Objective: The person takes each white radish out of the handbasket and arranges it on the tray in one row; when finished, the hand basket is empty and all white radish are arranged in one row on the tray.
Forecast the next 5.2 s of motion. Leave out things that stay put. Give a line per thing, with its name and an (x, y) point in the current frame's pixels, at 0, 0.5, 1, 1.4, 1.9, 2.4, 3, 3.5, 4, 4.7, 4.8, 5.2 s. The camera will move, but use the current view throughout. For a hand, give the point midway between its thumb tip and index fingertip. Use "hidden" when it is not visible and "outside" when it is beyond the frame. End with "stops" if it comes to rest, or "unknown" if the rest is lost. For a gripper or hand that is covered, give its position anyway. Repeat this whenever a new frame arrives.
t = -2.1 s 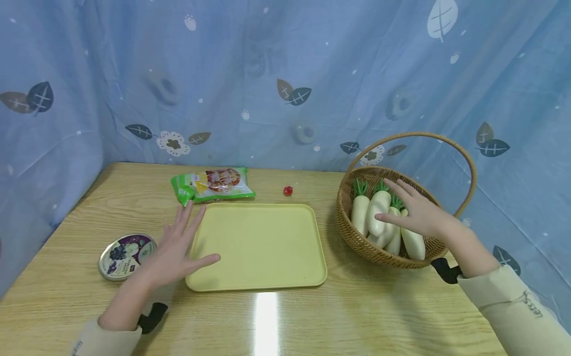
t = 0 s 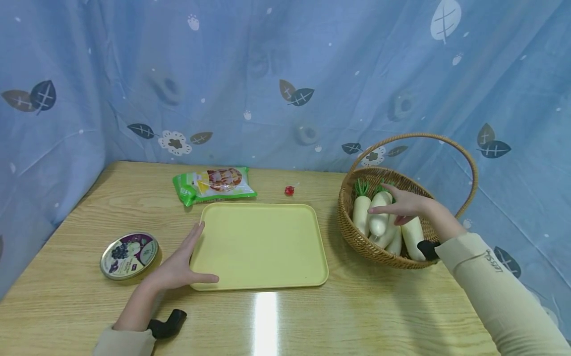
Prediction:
white radish with green leaves: (379, 213) (379, 213) (380, 213) (384, 211) (388, 213) (390, 220) (378, 229) (351, 234) (325, 239) (293, 243) (291, 243) (278, 245)
right hand: (379, 197) (376, 198) (378, 200) (381, 196) (386, 196) (389, 202) (378, 209) (349, 216) (321, 222) (289, 230) (286, 229) (273, 230)

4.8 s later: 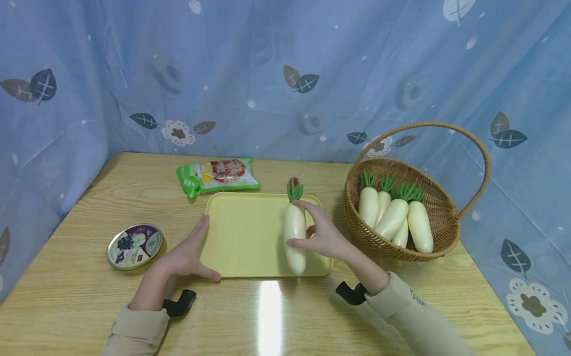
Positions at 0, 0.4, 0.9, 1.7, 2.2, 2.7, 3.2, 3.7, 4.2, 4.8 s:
white radish with green leaves: (295, 236) (282, 238) (265, 238) (240, 236) (230, 235) (218, 235) stops
right hand: (291, 222) (278, 223) (260, 224) (236, 220) (225, 221) (213, 221) (212, 221) (212, 221) (217, 215) (232, 212)

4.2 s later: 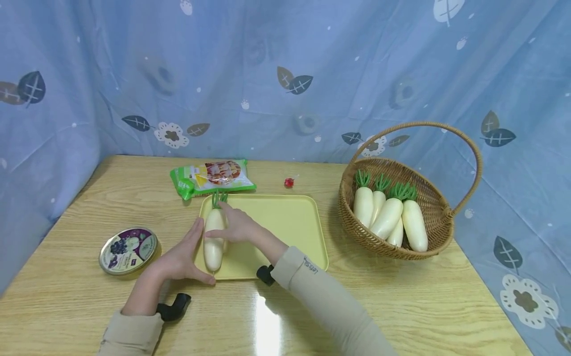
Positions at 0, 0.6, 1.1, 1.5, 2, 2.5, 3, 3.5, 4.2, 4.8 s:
right hand: (212, 217) (227, 214) (240, 214) (250, 215) (268, 215) (292, 213) (307, 212) (330, 209) (373, 205) (391, 205)

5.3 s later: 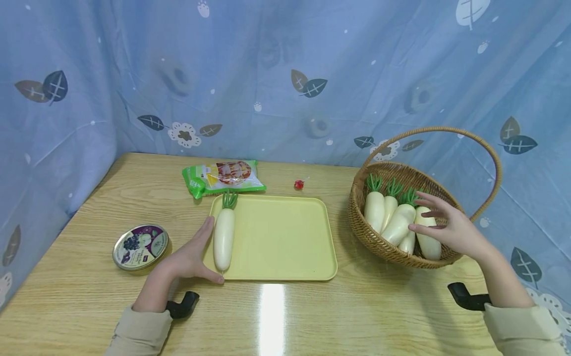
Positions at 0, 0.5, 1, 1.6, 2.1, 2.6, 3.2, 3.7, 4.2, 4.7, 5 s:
white radish with green leaves: (428, 232) (428, 232) (428, 232) (428, 232) (429, 233) (428, 231) (432, 229) (428, 219) (415, 221) (405, 225) (398, 229)
right hand: (417, 209) (424, 210) (424, 213) (422, 215) (423, 219) (425, 217) (431, 214) (430, 202) (418, 201) (406, 204) (397, 207)

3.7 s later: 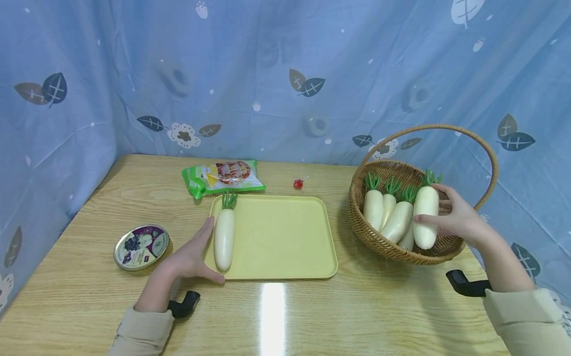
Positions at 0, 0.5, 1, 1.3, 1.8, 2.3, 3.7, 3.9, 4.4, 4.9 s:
white radish with green leaves: (426, 217) (412, 219) (402, 222) (395, 226) (379, 232) (361, 234) (291, 236) (283, 238) (266, 241) (254, 245)
right hand: (428, 200) (416, 198) (405, 202) (395, 205) (377, 212) (358, 215) (285, 222) (278, 224) (261, 228) (248, 232)

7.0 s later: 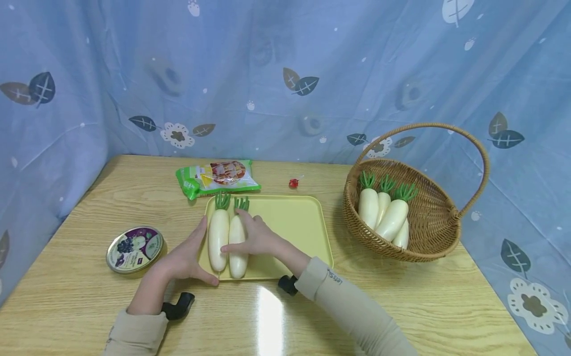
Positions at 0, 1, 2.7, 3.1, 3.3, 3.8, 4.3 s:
right hand: (229, 229) (248, 221) (313, 209) (333, 205) (341, 204) (365, 205) (382, 209)

